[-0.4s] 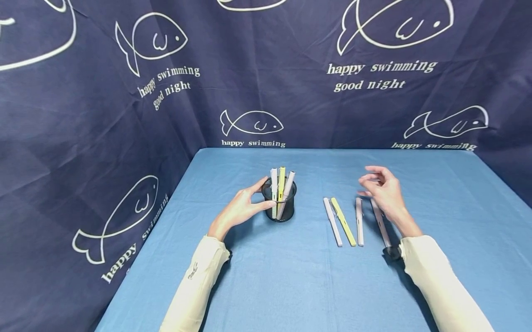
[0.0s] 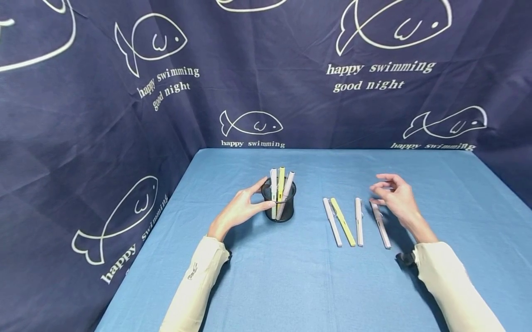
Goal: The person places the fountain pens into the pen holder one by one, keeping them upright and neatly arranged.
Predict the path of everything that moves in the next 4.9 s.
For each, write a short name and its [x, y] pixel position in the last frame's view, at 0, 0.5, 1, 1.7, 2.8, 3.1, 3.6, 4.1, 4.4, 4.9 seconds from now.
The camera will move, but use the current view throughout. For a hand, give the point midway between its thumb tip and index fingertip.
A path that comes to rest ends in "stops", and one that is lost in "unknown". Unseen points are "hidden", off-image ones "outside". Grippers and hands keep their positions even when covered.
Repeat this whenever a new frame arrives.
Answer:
right hand: [381, 182] [387, 185] [390, 188] [390, 193] [387, 202] [386, 204] [385, 206] [383, 207] stops

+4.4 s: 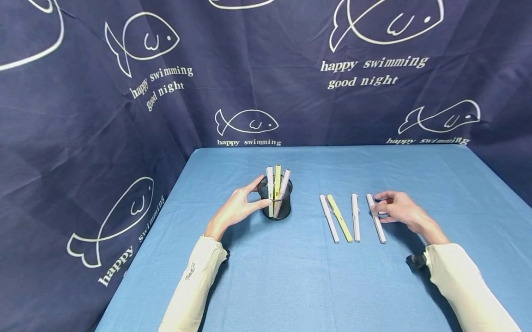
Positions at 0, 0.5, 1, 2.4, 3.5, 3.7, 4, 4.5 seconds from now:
pale pink fountain pen: [376, 219] [375, 218] [374, 218] [375, 209] [370, 198] [366, 197] [362, 196] [355, 191]
right hand: [379, 205] [378, 206] [379, 206] [379, 194] [377, 185] [374, 184] [370, 182] [362, 178]

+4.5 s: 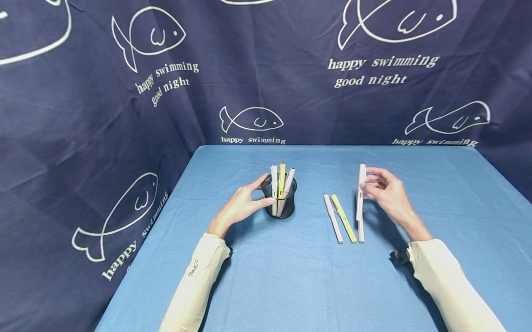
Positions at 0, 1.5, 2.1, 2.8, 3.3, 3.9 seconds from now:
pale pink fountain pen: [361, 192] [339, 183] [330, 180] [323, 178] [317, 178] [310, 176]
right hand: [368, 178] [347, 168] [338, 164] [330, 163] [324, 162] [317, 160]

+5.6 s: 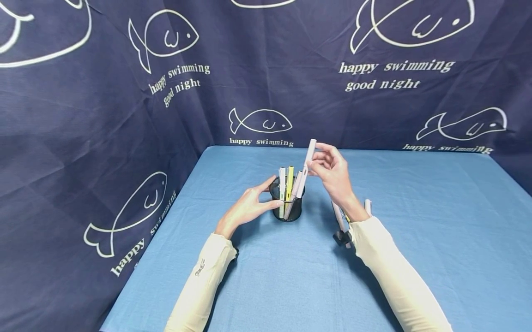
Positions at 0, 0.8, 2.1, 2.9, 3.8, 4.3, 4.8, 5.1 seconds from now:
pale pink fountain pen: [306, 169] [303, 169] [290, 193] stops
right hand: [317, 154] [315, 154] [320, 159] [334, 162] [351, 165] [358, 168] [366, 171] [371, 173]

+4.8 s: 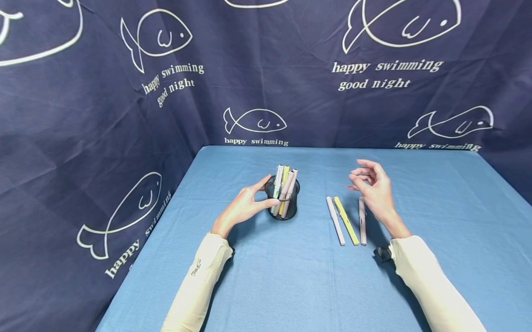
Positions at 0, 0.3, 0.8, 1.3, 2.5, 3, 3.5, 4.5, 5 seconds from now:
right hand: [359, 168] [364, 171] [372, 173] [379, 176] [379, 182] [377, 187] [375, 190] [373, 198] [371, 202]

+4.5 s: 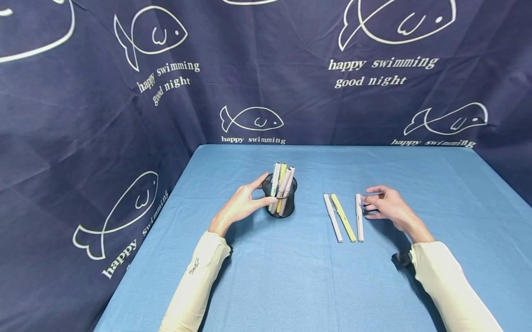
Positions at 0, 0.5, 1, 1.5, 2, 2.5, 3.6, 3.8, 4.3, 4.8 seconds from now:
pale pink fountain pen: [359, 218] [359, 218] [360, 217] [359, 217] [359, 217] [360, 217] [360, 216] [360, 215] [358, 211] [355, 205]

